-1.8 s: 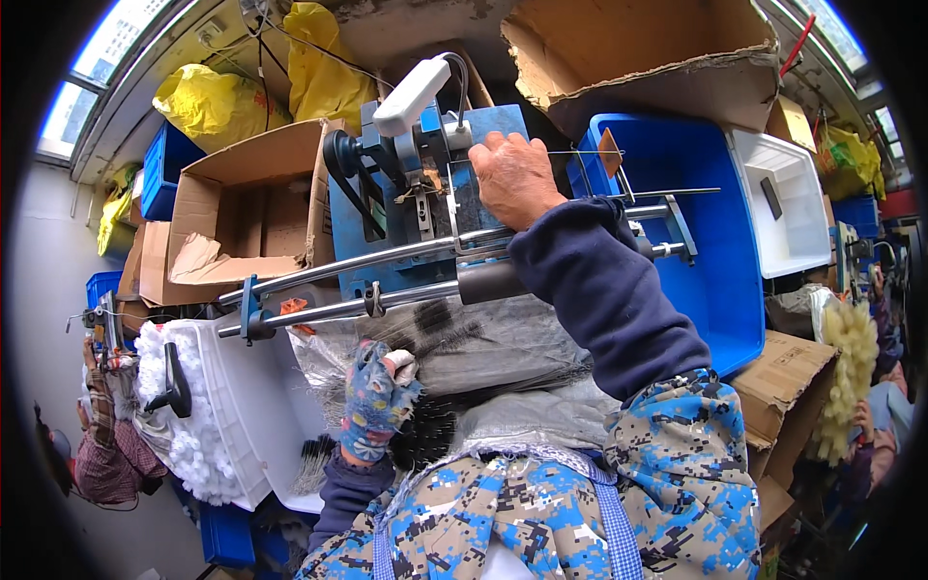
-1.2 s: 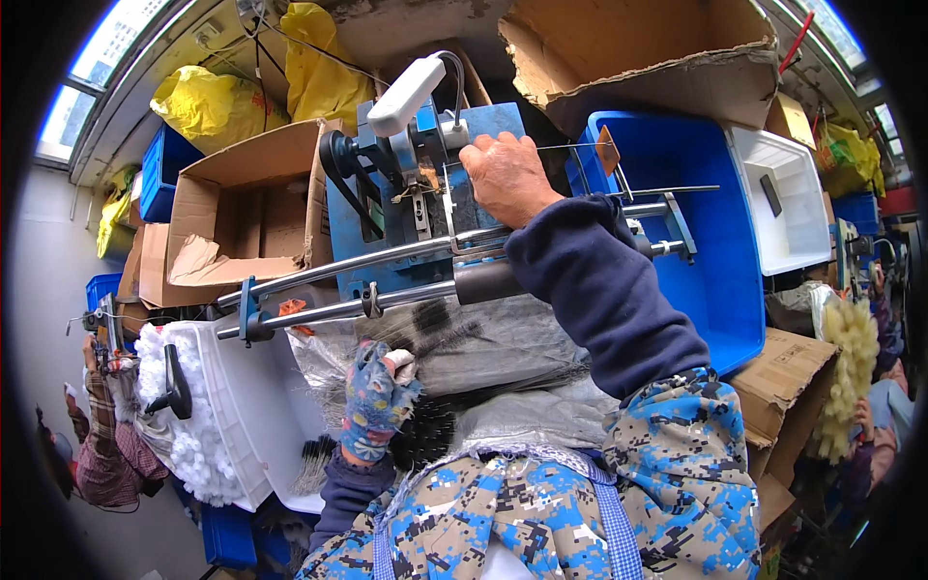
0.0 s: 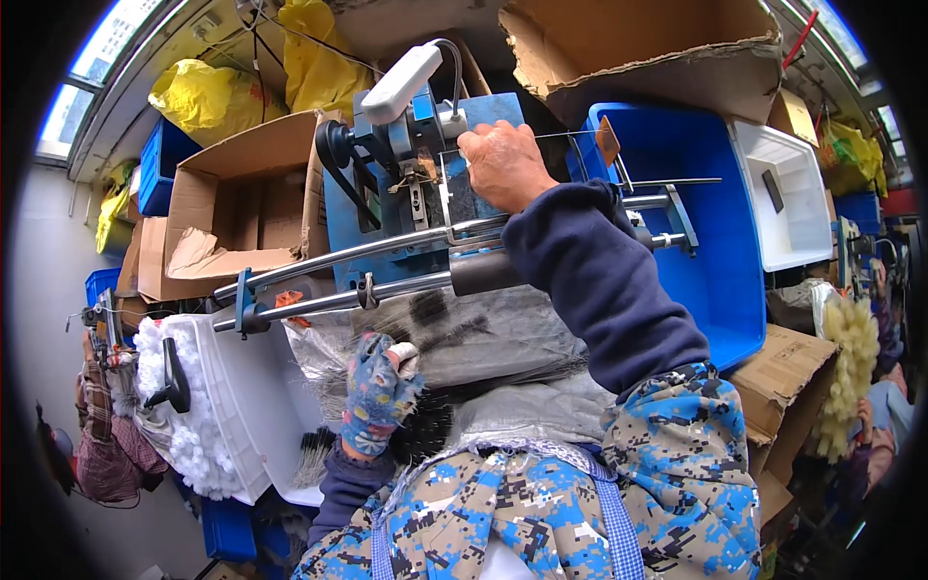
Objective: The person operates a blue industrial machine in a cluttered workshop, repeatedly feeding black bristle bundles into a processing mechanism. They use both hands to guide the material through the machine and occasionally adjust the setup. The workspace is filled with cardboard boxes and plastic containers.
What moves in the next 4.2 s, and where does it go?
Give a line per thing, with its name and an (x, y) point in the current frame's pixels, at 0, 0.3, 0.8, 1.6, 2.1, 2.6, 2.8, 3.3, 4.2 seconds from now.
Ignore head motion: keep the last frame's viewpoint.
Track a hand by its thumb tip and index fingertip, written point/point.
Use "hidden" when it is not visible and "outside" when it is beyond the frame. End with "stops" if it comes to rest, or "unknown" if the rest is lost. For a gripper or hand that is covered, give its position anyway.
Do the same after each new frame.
sliding metal carriage with grey grip: (490, 273) (490, 273) (490, 273) (490, 273) (490, 273) (490, 273) (497, 270) (511, 257) hidden
black bristle wire brush: (542, 136) (544, 138) (543, 139) (544, 139) (544, 139) (536, 137) (521, 140) (610, 126) hidden
left hand: (413, 364)/(410, 351) (410, 359)/(411, 349) (411, 357)/(414, 350) (410, 349)/(418, 334) (437, 336)/(444, 312) (411, 348)/(411, 329) (386, 358)/(383, 346) (552, 161)/(559, 130) (623, 122)/(618, 99)
right hand: (474, 155)/(473, 153) (478, 155)/(476, 155) (477, 157)/(474, 155) (476, 156)/(474, 155) (474, 156)/(472, 156) (489, 169)/(489, 141) (497, 204)/(509, 159) (490, 200)/(491, 169) (486, 222)/(490, 184)

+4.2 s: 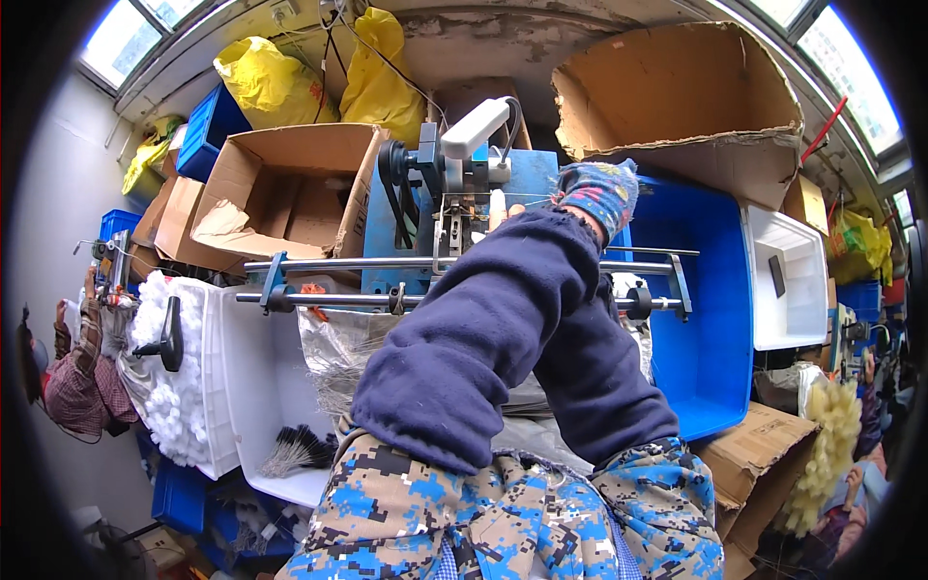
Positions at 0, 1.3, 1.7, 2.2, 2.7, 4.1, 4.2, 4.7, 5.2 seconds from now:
sliding metal carriage with grey grip: hidden (516, 301) (516, 301) (516, 301) (516, 301) (492, 303) (516, 304) stops
black bristle wire brush: hidden (441, 336) (578, 196) (577, 201) (576, 202) (523, 195) (544, 195) hidden hidden
left hand: (645, 196)/(645, 175) (396, 371)/(393, 350) (401, 372)/(403, 363) (400, 364)/(408, 363) (410, 370)/(417, 364) (386, 366)/(394, 363) (377, 364)/(386, 361) (338, 360)/(350, 356) (375, 344)/(373, 326)
right hand: (511, 263)/(520, 231) (486, 361)/(473, 330) (576, 217)/(554, 209) (514, 206)/(510, 198) (513, 207)/(507, 200) (499, 246)/(517, 210) (527, 239)/(541, 209) (548, 328)/(538, 315) (538, 224)/(534, 213)

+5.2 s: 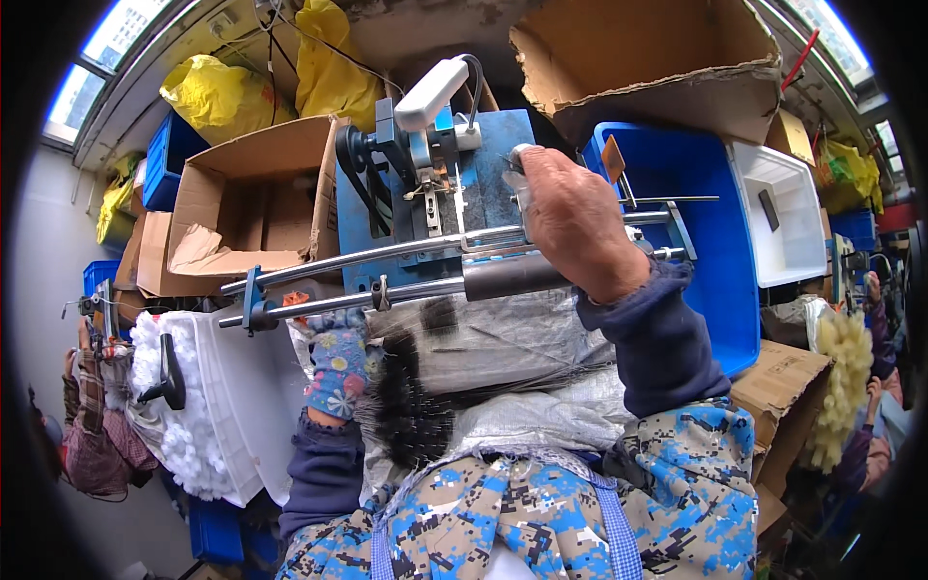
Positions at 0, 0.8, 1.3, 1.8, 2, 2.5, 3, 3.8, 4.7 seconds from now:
sliding metal carriage with grey grip: (515, 275) (515, 275) (514, 275) (436, 289) (474, 281) (521, 275) stops
black bristle wire brush: (519, 162) (551, 154) (529, 154) (477, 158) (503, 156) (527, 163) hidden hidden hidden
black bristle wire brush: hidden hidden hidden hidden hidden hidden (520, 294) (557, 158) (562, 151)
left hand: (371, 340)/(365, 322) (386, 337)/(384, 308) (380, 363)/(370, 325) (375, 366)/(360, 335) (383, 362)/(378, 334) (378, 356)/(378, 339) (422, 383)/(423, 362) (421, 370)/(428, 360) (426, 373)/(433, 363)
right hand: (521, 187)/(514, 176) (482, 173)/(480, 168) (506, 211)/(521, 167) (429, 218)/(454, 169) (463, 221)/(480, 171) (558, 181)/(551, 179) (551, 262)/(519, 260) (493, 170)/(485, 164) (489, 173)/(490, 158)

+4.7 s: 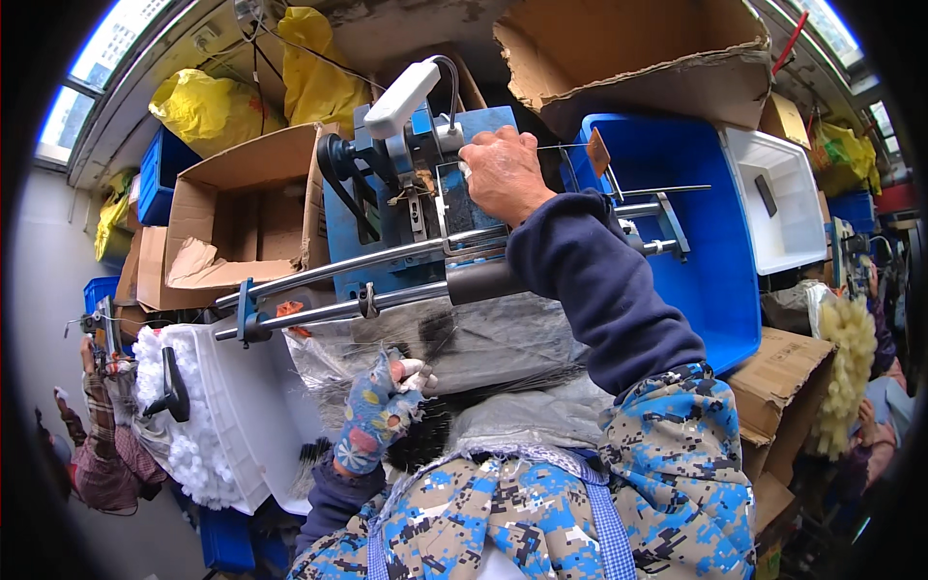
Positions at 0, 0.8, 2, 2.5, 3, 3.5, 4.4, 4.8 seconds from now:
sliding metal carriage with grey grip: (486, 281) (411, 293) (488, 280) (488, 280) (488, 280) (488, 280) (414, 298) (501, 278)
black bristle wire brush: (542, 146) (457, 160) hidden hidden hidden hidden hidden hidden
black bristle wire brush: hidden hidden (445, 320) (542, 153) (540, 156) (542, 148) (458, 162) (507, 154)
left hand: (417, 380)/(424, 370) (420, 385)/(428, 374) (412, 373)/(405, 345) (376, 342)/(366, 311) (341, 368)/(330, 346) (367, 380)/(361, 358) (379, 383)/(383, 370) (379, 379)/(383, 366)
right hand: (470, 174)/(470, 158) (410, 224)/(429, 175) (430, 353)/(407, 338) (476, 169)/(475, 163) (472, 173)/(469, 166) (474, 172)/(478, 157) (407, 225)/(427, 172) (504, 205)/(509, 169)

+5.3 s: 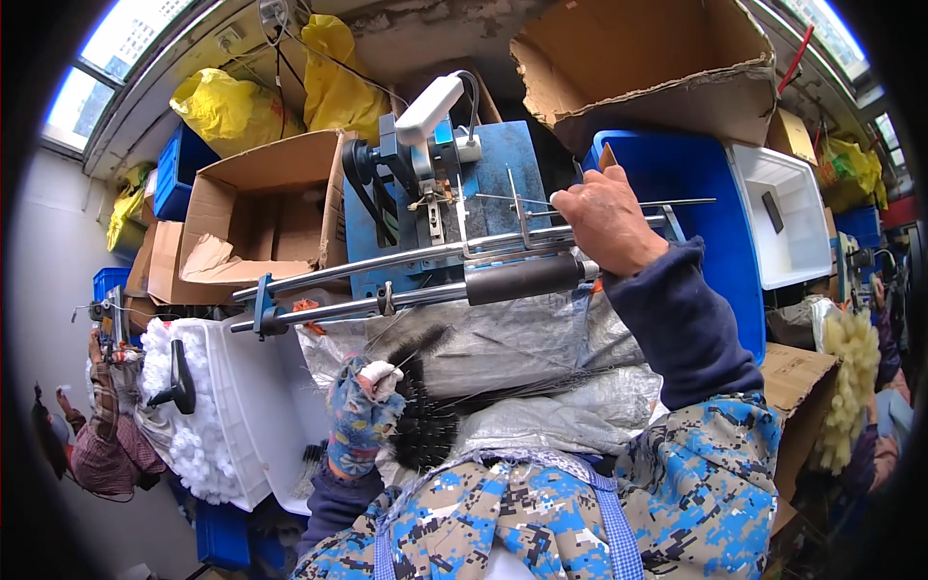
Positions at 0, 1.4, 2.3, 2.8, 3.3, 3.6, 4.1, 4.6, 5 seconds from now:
sliding metal carriage with grey grip: (521, 278) (521, 278) (521, 278) (516, 279) (492, 286) (438, 293) (520, 280) stops
black bristle wire brush: (418, 348) (562, 172) (556, 160) (528, 162) (512, 166) (478, 169) (530, 164) (515, 206) hidden
black bristle wire brush: hidden hidden hidden hidden (439, 351) (431, 352) (418, 342) (409, 344) (433, 336)
left hand: (396, 381)/(391, 368) (392, 326)/(380, 292) (384, 335)/(366, 307) (381, 370)/(377, 355) (403, 378)/(406, 363) (394, 377)/(400, 363) (399, 371)/(398, 362) (393, 378)/(393, 370) (413, 379)/(412, 367)
right hand: (575, 219)/(570, 221) (498, 183)/(493, 176) (489, 176)/(478, 172) (509, 219)/(526, 173) (483, 223)/(499, 176) (435, 228)/(456, 182) (534, 185)/(542, 160) (567, 237)/(563, 237) (519, 358)/(503, 346)

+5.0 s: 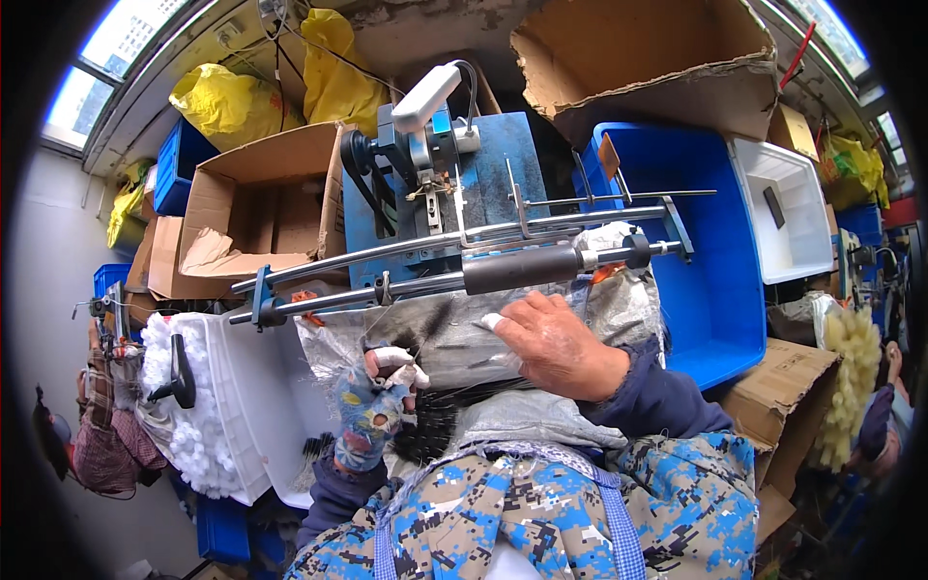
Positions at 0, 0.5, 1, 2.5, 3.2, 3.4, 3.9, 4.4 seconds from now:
sliding metal carriage with grey grip: (519, 268) (519, 268) (519, 268) (496, 272) (516, 269) stops
black bristle wire brush: (429, 328) (514, 178) (557, 158) (513, 156) (526, 156) (527, 156) hidden hidden
black bristle wire brush: hidden hidden hidden (449, 342) (452, 343) (451, 343) (463, 345) (435, 376)
left hand: (410, 371)/(409, 359) (377, 339)/(363, 316) (387, 339)/(364, 306) (402, 369)/(405, 360) (402, 369)/(407, 360) (407, 373)/(409, 363) (417, 374)/(419, 364) (419, 388)/(405, 362)
right hand: (515, 350)/(499, 337) (528, 194)/(511, 176) (491, 173)/(489, 169) (488, 211)/(503, 167) (524, 200)/(531, 168) (541, 161)/(542, 147) (553, 320)/(536, 309) (443, 386)/(413, 380)

